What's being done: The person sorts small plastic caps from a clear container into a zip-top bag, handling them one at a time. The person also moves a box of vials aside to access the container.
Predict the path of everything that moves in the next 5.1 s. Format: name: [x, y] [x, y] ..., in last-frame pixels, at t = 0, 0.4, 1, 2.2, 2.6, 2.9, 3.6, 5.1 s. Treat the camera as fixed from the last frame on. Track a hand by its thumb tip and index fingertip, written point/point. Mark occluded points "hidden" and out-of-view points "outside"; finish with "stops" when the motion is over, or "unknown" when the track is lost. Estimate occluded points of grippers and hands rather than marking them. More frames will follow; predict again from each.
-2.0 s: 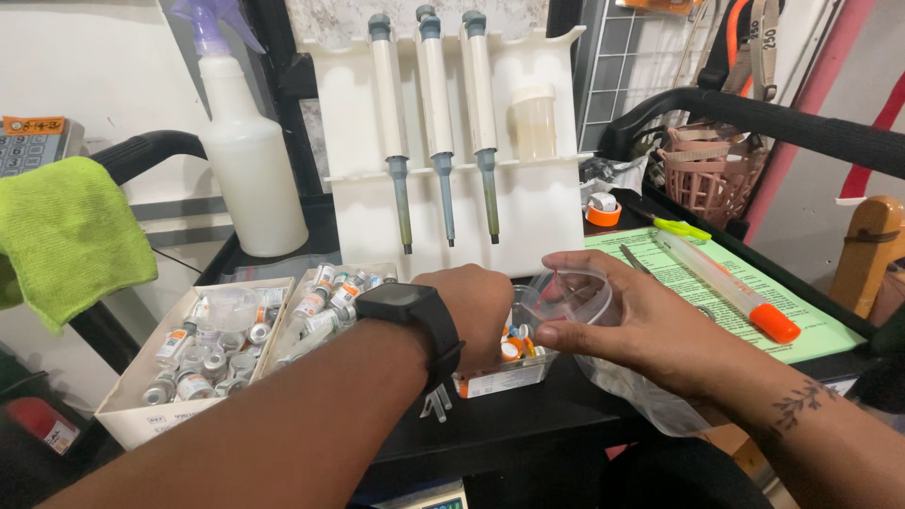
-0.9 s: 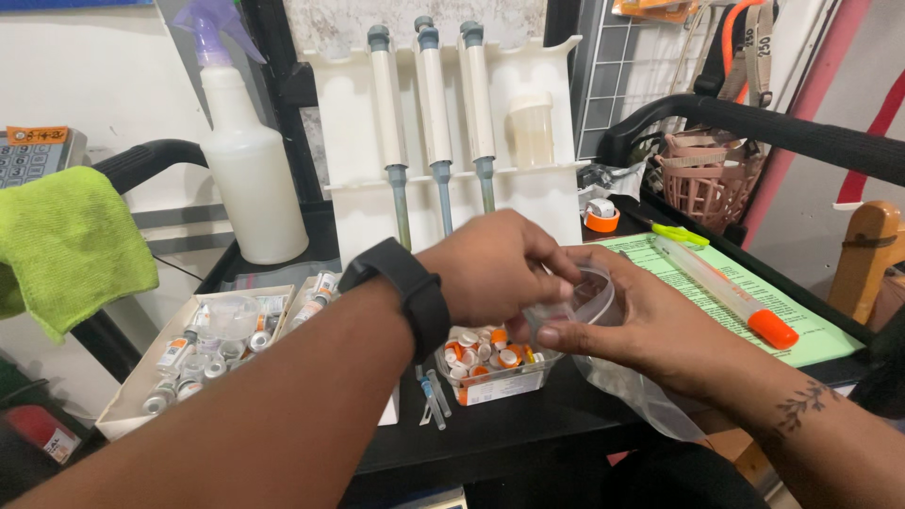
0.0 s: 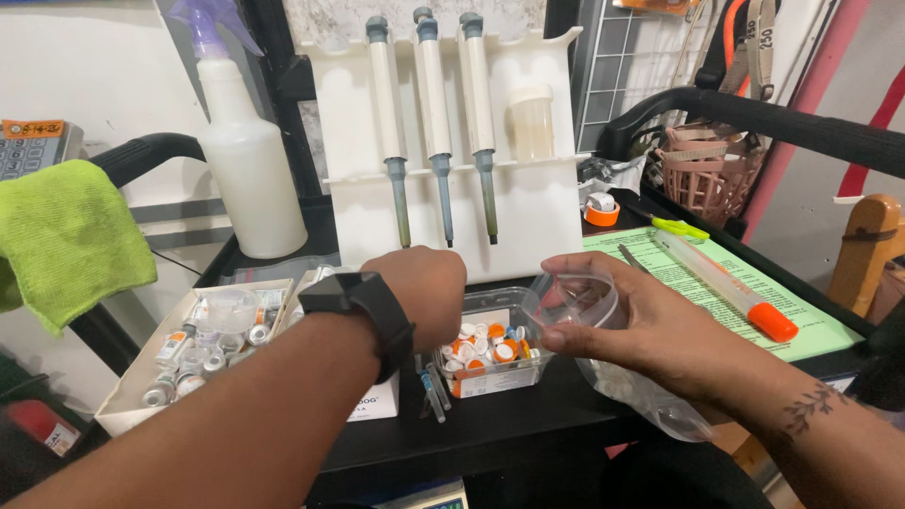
left hand: [440, 318]/[436, 309] [437, 331]/[441, 316] [447, 342]/[443, 321] [435, 336]/[435, 323] [441, 351]/[434, 327] [435, 349]/[431, 333] [454, 345]/[432, 331] [462, 340]/[452, 328]

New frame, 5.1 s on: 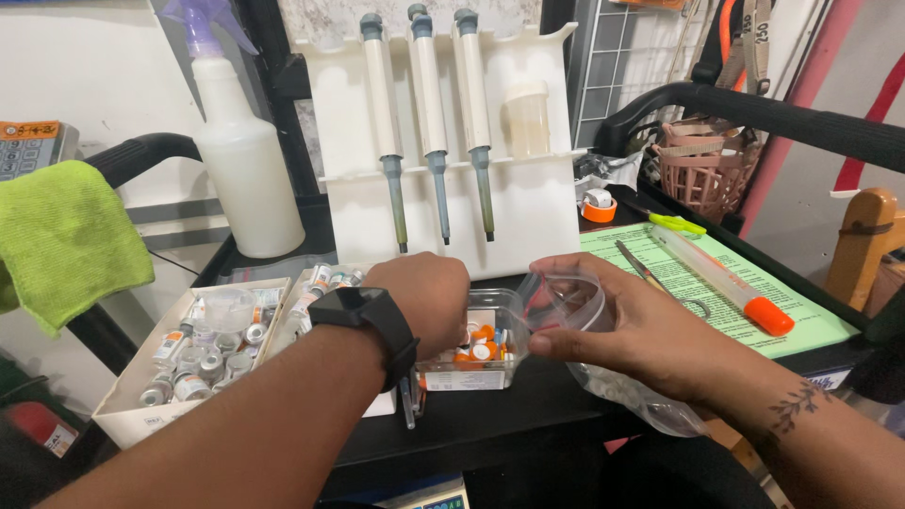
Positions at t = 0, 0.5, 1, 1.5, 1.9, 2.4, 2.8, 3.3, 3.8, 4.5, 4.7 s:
left hand: [458, 339]/[448, 328] [484, 293]/[462, 291] [475, 332]/[472, 332] [447, 328]/[430, 336] [461, 323]/[448, 331] [461, 332]/[461, 329] [460, 333]/[460, 339] [458, 342]/[448, 336] [524, 243]/[507, 247] [425, 330]/[424, 329] [429, 329]/[428, 332]

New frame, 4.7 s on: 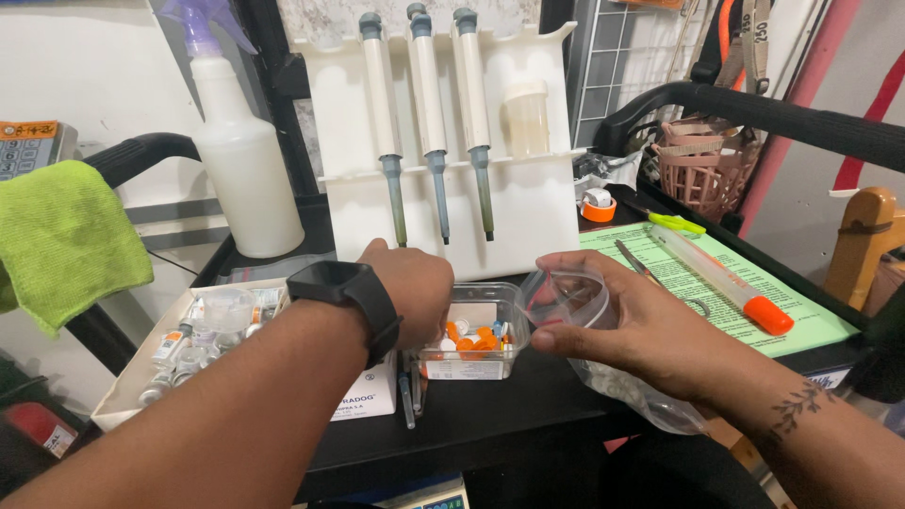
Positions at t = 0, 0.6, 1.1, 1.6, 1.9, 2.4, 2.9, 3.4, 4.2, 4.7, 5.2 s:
clear zip-top bag: [609, 349] [608, 351] [606, 350] [607, 353] [598, 360] [597, 357] [597, 359] [599, 356] [592, 356] [601, 357] [601, 355]
left hand: [430, 329]/[428, 332] [439, 357]/[437, 349] [464, 305]/[459, 305] [464, 356]/[445, 336] [449, 350]/[441, 338] [463, 346]/[457, 340] [477, 356]/[464, 358] [469, 314]/[445, 322] [423, 318]/[393, 310] [497, 360]/[487, 360] [517, 358]/[490, 358]
right hand: [542, 341]/[540, 271] [541, 344]/[541, 275] [539, 343]/[541, 277] [536, 347]/[536, 279] [533, 366]/[522, 288] [533, 359]/[527, 289] [532, 361]/[529, 290] [538, 360]/[532, 287] [526, 382]/[522, 290] [543, 376]/[532, 288] [543, 371]/[538, 288]

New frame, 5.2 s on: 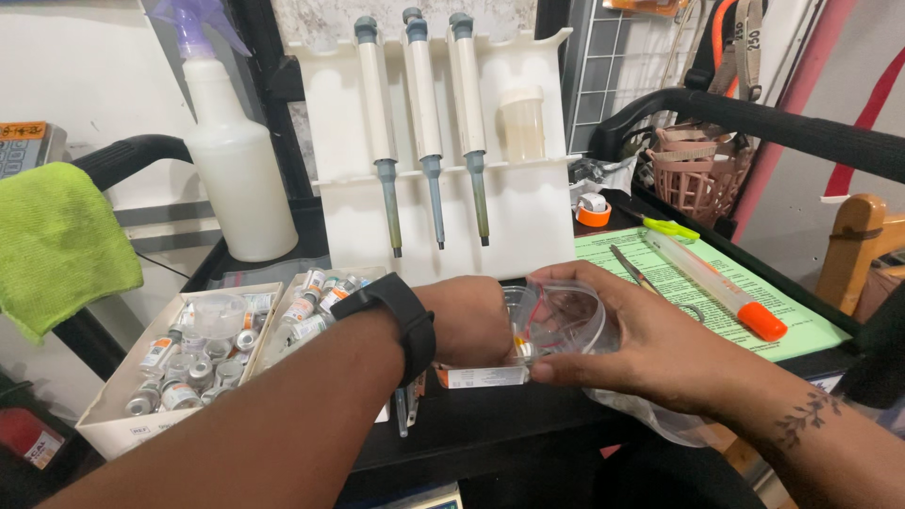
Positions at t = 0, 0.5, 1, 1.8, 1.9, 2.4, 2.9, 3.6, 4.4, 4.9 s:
clear zip-top bag: [600, 358] [600, 358] [600, 359] [600, 356] [607, 358] [630, 285] [670, 270] [652, 317] [630, 323] [625, 326]
clear plastic container of caps: [481, 338] [481, 338] [481, 338] [481, 338] [481, 338] [481, 338] [481, 338] [481, 338] [498, 296] [509, 337]
left hand: [516, 361]/[489, 360] [512, 359]/[483, 356] [518, 348]/[510, 356] [510, 331]/[504, 324] [502, 293]/[496, 289] [546, 228]/[550, 231] [596, 293]/[605, 311] [468, 408]/[467, 278] [494, 375]/[482, 248] [510, 375]/[475, 289]
right hand: [542, 374]/[537, 291] [542, 373]/[536, 291] [541, 373]/[537, 289] [542, 372]/[534, 289] [544, 351]/[540, 279] [668, 155]/[574, 178] [752, 134]/[621, 165] [644, 212]/[594, 223] [583, 284]/[576, 233] [574, 298]/[572, 240]

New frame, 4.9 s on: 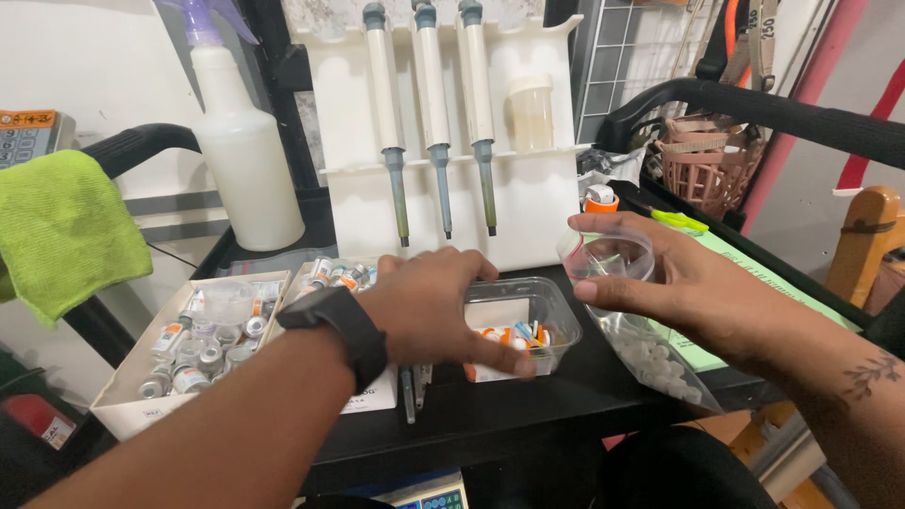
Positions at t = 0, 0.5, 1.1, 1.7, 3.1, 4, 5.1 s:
clear zip-top bag: [633, 318] [622, 326] [616, 328] [630, 324] [632, 326] [633, 321] [634, 333]
left hand: [515, 367]/[480, 280] [462, 360]/[459, 340] [559, 222]/[550, 224] [489, 356]/[478, 336] [499, 293]/[500, 282] [505, 388]/[477, 303] [514, 368]/[505, 352]
right hand: [582, 290]/[580, 231] [570, 302]/[563, 242] [565, 319]/[566, 250] [579, 304]/[572, 247] [581, 303]/[571, 248] [590, 282]/[580, 239] [587, 294]/[574, 256]

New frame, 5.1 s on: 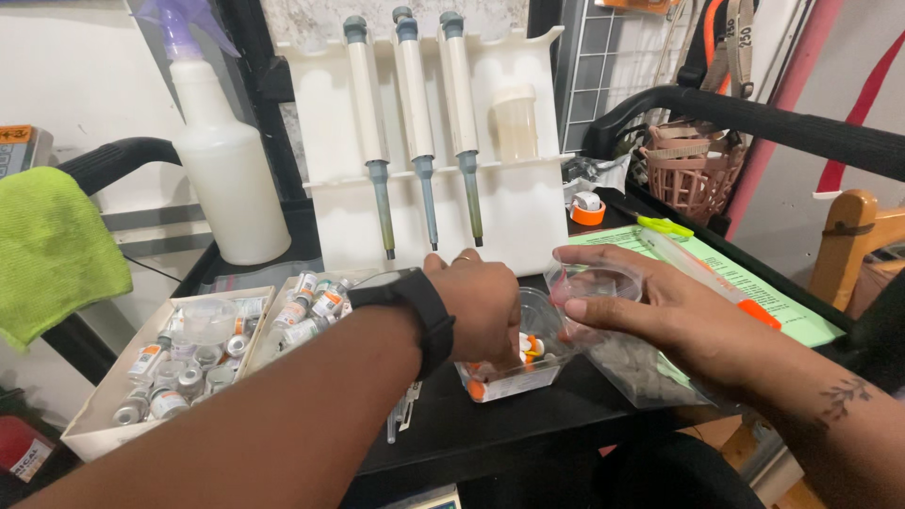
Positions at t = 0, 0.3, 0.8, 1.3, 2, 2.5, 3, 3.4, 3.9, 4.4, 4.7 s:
clear zip-top bag: [622, 336] [622, 336] [621, 338] [618, 336] [626, 330] [629, 321] [633, 315] [641, 308] [639, 286] [499, 246] [514, 223]
clear plastic container of caps: [512, 345] [512, 345] [512, 345] [512, 345] [516, 325] [505, 281] [511, 296] [538, 320] [526, 331] stops
capped needle with blue hub: hidden hidden [539, 334] [430, 308] [442, 335] [452, 356] stops
left hand: [506, 374]/[496, 358] [509, 368]/[503, 343] [517, 358]/[492, 344] [444, 288]/[419, 299] [505, 378]/[473, 288] [498, 341]/[472, 233] [519, 328]/[455, 263] [554, 304]/[486, 286] [556, 188]/[563, 210] [451, 167]/[466, 197] [489, 251]/[503, 259]
right hand: [575, 299]/[562, 262] [574, 299]/[559, 263] [576, 302]/[562, 266] [575, 299]/[564, 263] [591, 277]/[576, 246] [596, 265]/[582, 238] [607, 255]/[596, 215] [618, 247]/[605, 200] [680, 123]/[557, 181] [545, 253]/[498, 284] [562, 227]/[524, 261]

